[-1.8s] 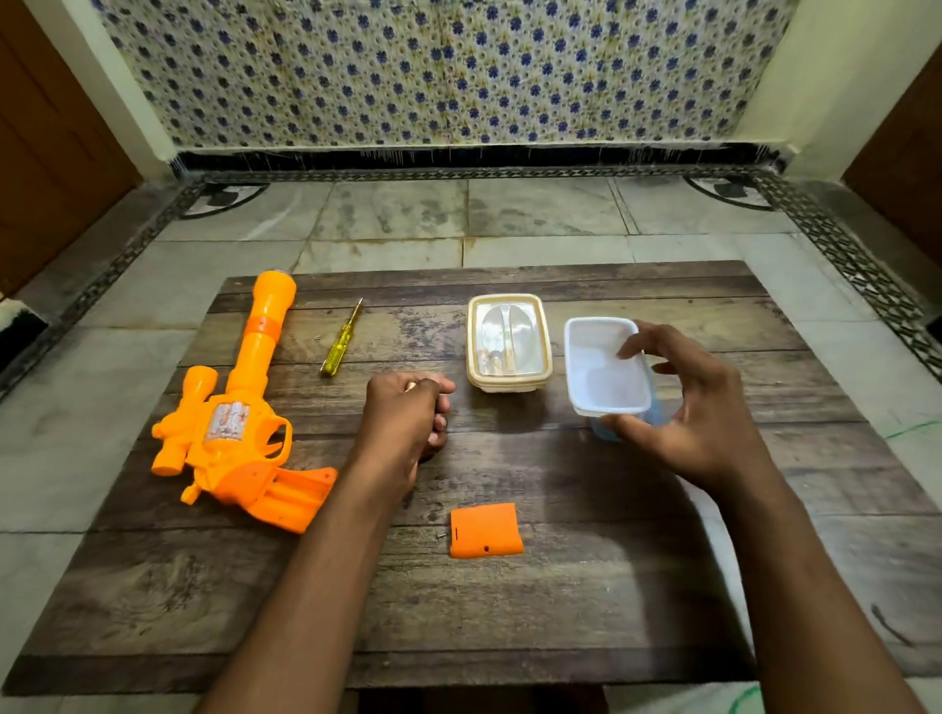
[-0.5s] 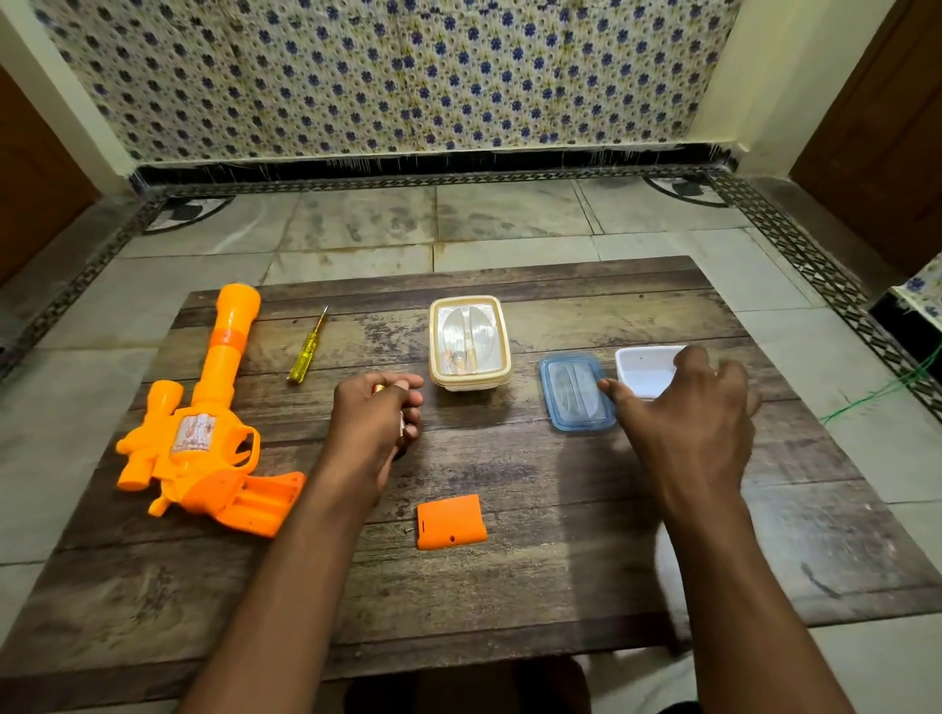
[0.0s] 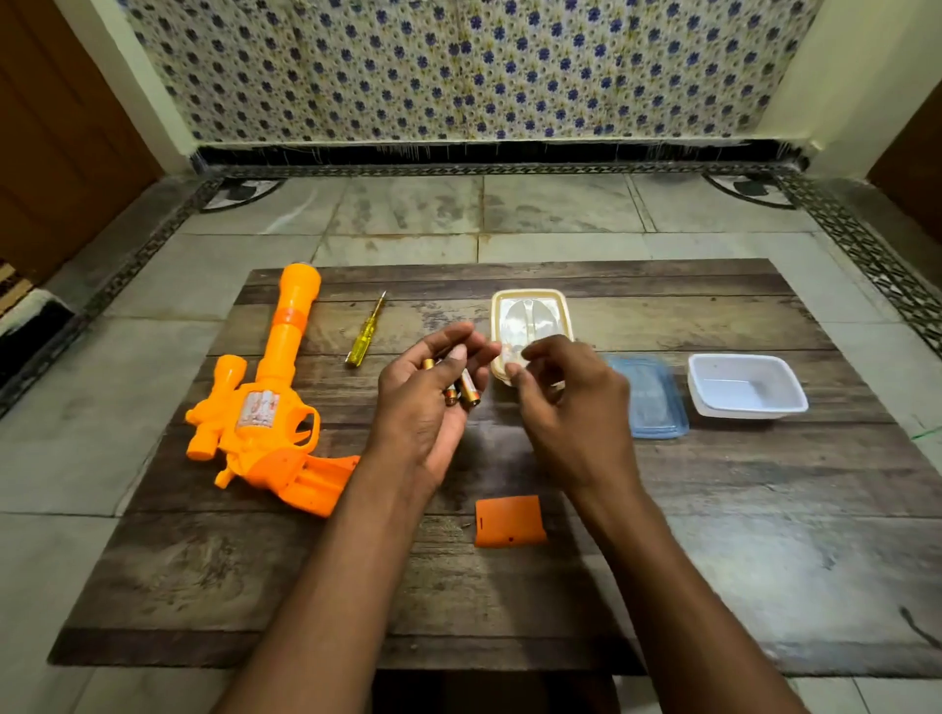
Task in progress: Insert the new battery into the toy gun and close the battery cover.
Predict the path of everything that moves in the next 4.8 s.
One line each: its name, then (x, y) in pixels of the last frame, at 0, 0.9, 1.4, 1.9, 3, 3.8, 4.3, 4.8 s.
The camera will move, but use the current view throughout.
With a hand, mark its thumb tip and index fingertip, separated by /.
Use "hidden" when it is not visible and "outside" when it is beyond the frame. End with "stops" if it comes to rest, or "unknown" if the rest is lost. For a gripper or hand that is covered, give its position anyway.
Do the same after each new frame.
orange toy gun: (261, 408) (261, 408) (258, 409) (263, 406) (255, 394) (251, 392) (247, 393) (253, 402)
AA battery: (468, 389) (376, 417) (322, 486) (310, 477) (325, 475) hidden hidden hidden
left hand: (466, 357)/(473, 332) (234, 410)/(246, 461) (244, 426)/(215, 466) (271, 419)/(224, 469) (218, 408)/(208, 464) (271, 419)/(270, 466) (268, 419)/(269, 464) (266, 427)/(279, 480)
right hand: (514, 366)/(523, 359) (383, 424)/(378, 420) (340, 479)/(321, 473) (333, 486)/(329, 480) (327, 501)/(329, 457) (322, 491)/(303, 459) (320, 485)/(314, 465) (323, 490)/(311, 459)

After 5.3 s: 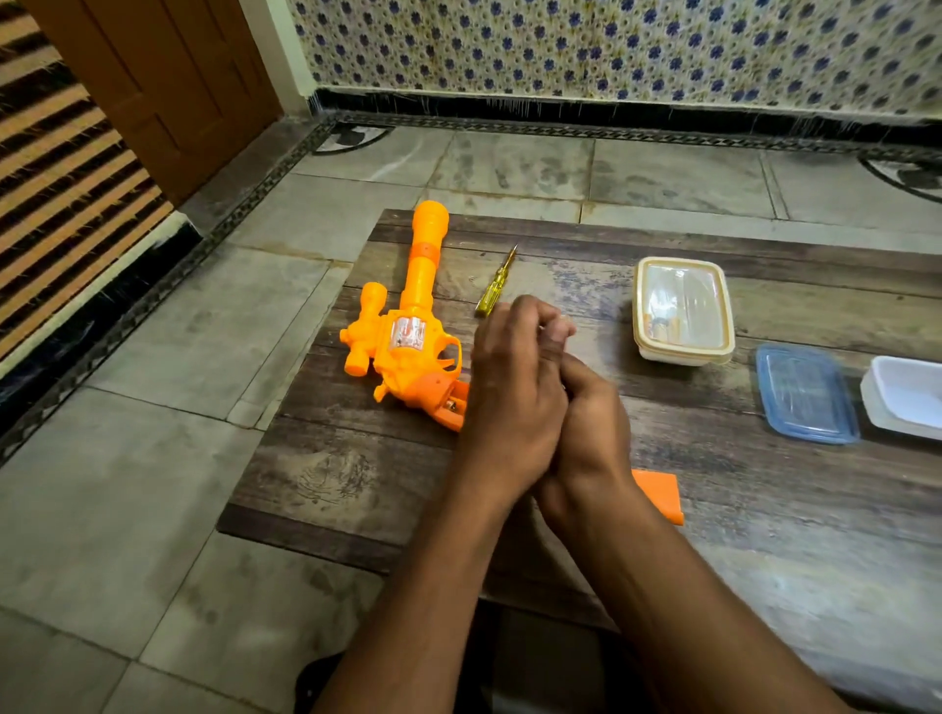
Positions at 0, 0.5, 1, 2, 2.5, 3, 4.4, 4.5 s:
orange toy gun: (408, 334) (408, 334) (405, 331) (427, 324) (418, 327) (415, 335) stops
AA battery: hidden (562, 353) (522, 367) (517, 385) (514, 395) (501, 395) (485, 399) (486, 399)
left hand: (552, 316)/(559, 334) (455, 328)/(470, 319) (438, 373)/(397, 381) (474, 369)/(459, 365) (467, 366)/(451, 363) (464, 365)/(460, 361) (465, 368)/(455, 355) (467, 368)/(456, 354)
right hand: (538, 353)/(510, 346) (577, 330)/(541, 331) (509, 364)/(498, 378) (503, 399)/(503, 383) (526, 396)/(521, 372) (524, 391)/(511, 378) (501, 399)/(511, 406) (504, 411)/(514, 409)

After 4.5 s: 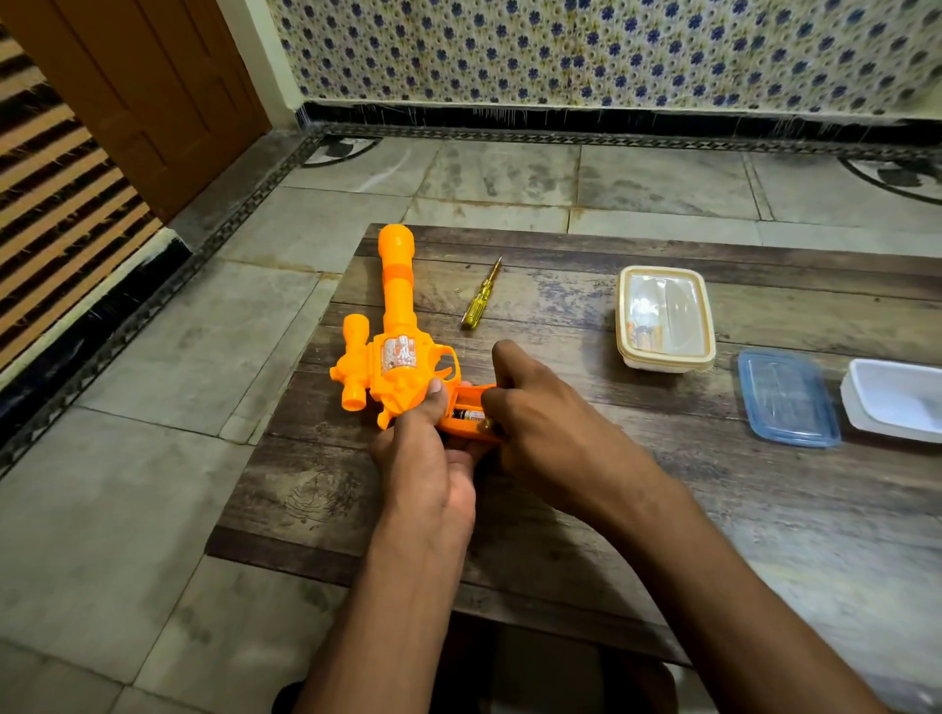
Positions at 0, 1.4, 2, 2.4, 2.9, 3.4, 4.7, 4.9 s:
orange battery cover: (591, 511) (591, 511) (591, 511) hidden hidden hidden (634, 516) (642, 509)
AA battery: (471, 414) (496, 413) (490, 411) hidden hidden hidden (489, 424) (489, 424)
AA battery: hidden (548, 356) (505, 385) hidden hidden hidden (494, 412) (492, 410)
left hand: (452, 383)/(442, 369) (465, 378)/(450, 367) (468, 372)/(454, 366) (452, 368)/(450, 364) (456, 369)/(453, 364) (455, 369)/(451, 363) (462, 378)/(451, 372) (462, 379)/(452, 372)
right hand: (489, 425)/(499, 423) (525, 359)/(505, 342) (511, 381)/(504, 362) (484, 387)/(469, 379) (481, 393)/(480, 391) (486, 395)/(484, 392) (601, 507)/(590, 451) (611, 516)/(592, 453)

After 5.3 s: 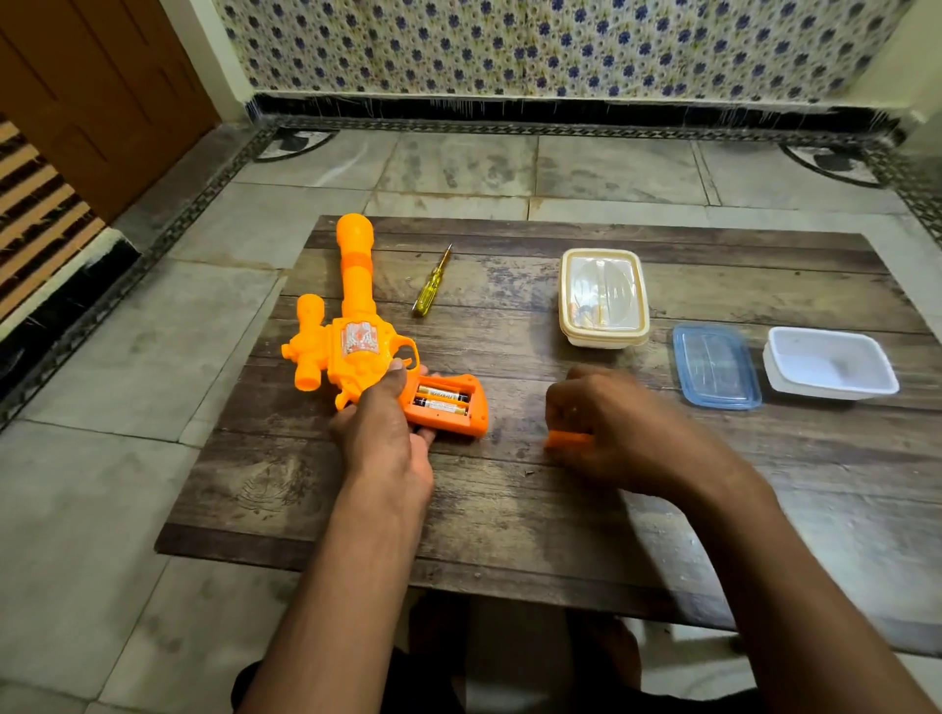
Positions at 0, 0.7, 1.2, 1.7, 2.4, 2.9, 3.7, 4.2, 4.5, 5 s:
orange battery cover: (570, 440) (456, 392) (441, 389) (427, 402) (432, 385) (440, 384) (456, 390) (466, 388) (463, 391) (440, 392)
AA battery: (440, 406) (427, 402) (425, 391) hidden hidden hidden hidden hidden hidden hidden
AA battery: (443, 393) (430, 389) (429, 379) (435, 379) hidden hidden hidden hidden hidden hidden
left hand: (410, 364)/(402, 358) (411, 364)/(398, 363) (411, 362)/(407, 359) (413, 357)/(404, 360) (417, 364)/(408, 356) (434, 372)/(409, 359) (452, 371)/(413, 360) (455, 367)/(416, 359) (450, 371)/(410, 366) (445, 367)/(422, 364)
right hand: (546, 448)/(549, 432) (446, 402)/(450, 378) (448, 412)/(452, 383) (431, 432)/(434, 402) (449, 413)/(444, 388) (449, 412)/(456, 357) (503, 425)/(510, 402) (531, 467)/(523, 469) (516, 428)/(507, 429) (459, 396)/(453, 390)

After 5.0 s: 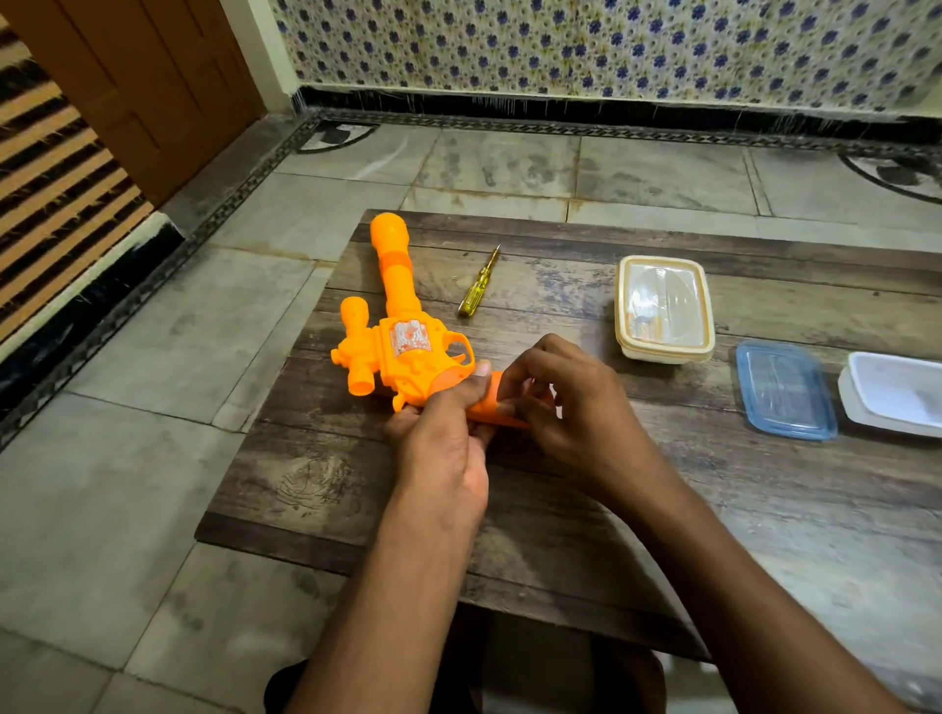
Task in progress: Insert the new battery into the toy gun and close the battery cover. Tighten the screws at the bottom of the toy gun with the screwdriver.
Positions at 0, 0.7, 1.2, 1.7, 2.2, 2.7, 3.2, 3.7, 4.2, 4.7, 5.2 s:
yellow screwdriver: (480, 284) (480, 284) (480, 284) (480, 284) (480, 284) (480, 284) (465, 306) (496, 310) (556, 329) (545, 344) (538, 345)
small silver screw: hidden hidden hidden (502, 412) (493, 413) (485, 414) (484, 409) (473, 418) stops
left hand: (495, 373)/(468, 367) (492, 371)/(467, 367) (493, 371)/(468, 368) (491, 370)/(462, 369) (487, 371)/(460, 367) (472, 376)/(448, 360) (472, 374)/(440, 367) (466, 373)/(458, 358) (469, 373)/(454, 352) stops
right hand: (509, 404)/(505, 397) (496, 412)/(503, 406) (490, 413)/(504, 401) (498, 429)/(515, 399) (502, 401)/(518, 393) (513, 305)/(470, 287) (477, 308)/(464, 291) (493, 329)/(492, 290) (544, 332)/(545, 327) (546, 334)/(538, 334) (537, 340)/(535, 339)

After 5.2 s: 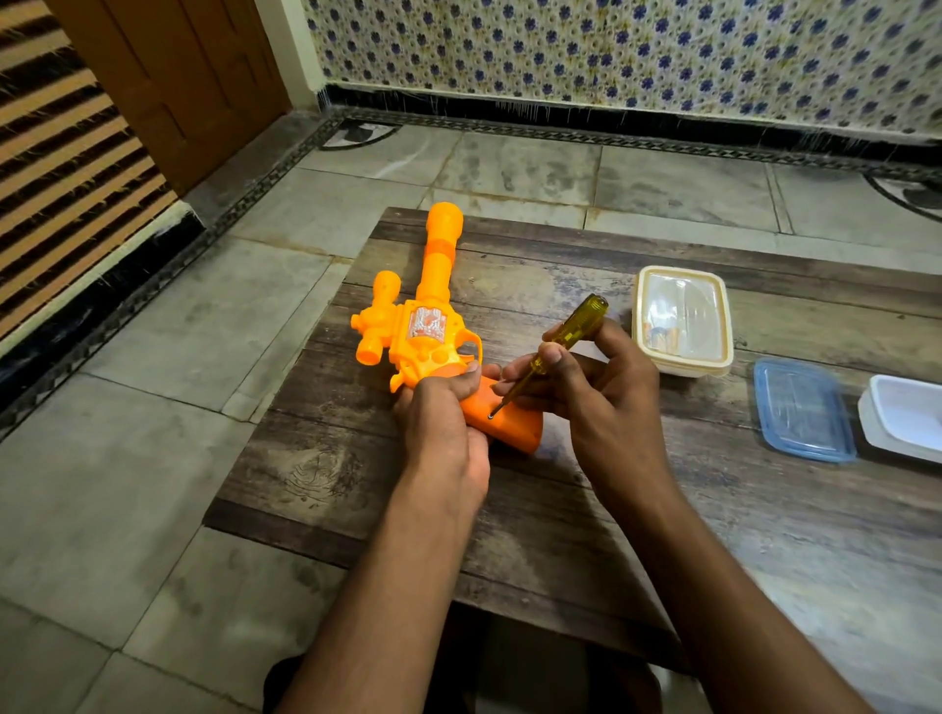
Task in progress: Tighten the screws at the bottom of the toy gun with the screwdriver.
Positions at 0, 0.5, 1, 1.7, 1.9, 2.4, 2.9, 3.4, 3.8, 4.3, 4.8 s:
yellow screwdriver: (553, 350) (524, 352) (516, 354) (516, 365) (513, 360) (512, 362) (515, 357) (513, 359) (507, 362) (504, 377) (503, 373)
left hand: (480, 375)/(464, 355) (486, 372)/(467, 345) (484, 375)/(465, 351) (487, 374)/(477, 351) (486, 376)/(471, 351) (486, 372)/(477, 350) (485, 376)/(464, 348) (486, 372)/(484, 356) (482, 375)/(476, 351) (490, 365)/(467, 351) (479, 375)/(460, 358)
right hand: (554, 345)/(551, 344) (500, 365)/(521, 311) (512, 342)/(516, 290) (523, 336)/(513, 294) (515, 332)/(514, 295) (528, 336)/(506, 298) (504, 340)/(513, 301) (521, 335)/(509, 301) (517, 334)/(503, 315) (508, 344)/(500, 303) (498, 343)/(496, 306)

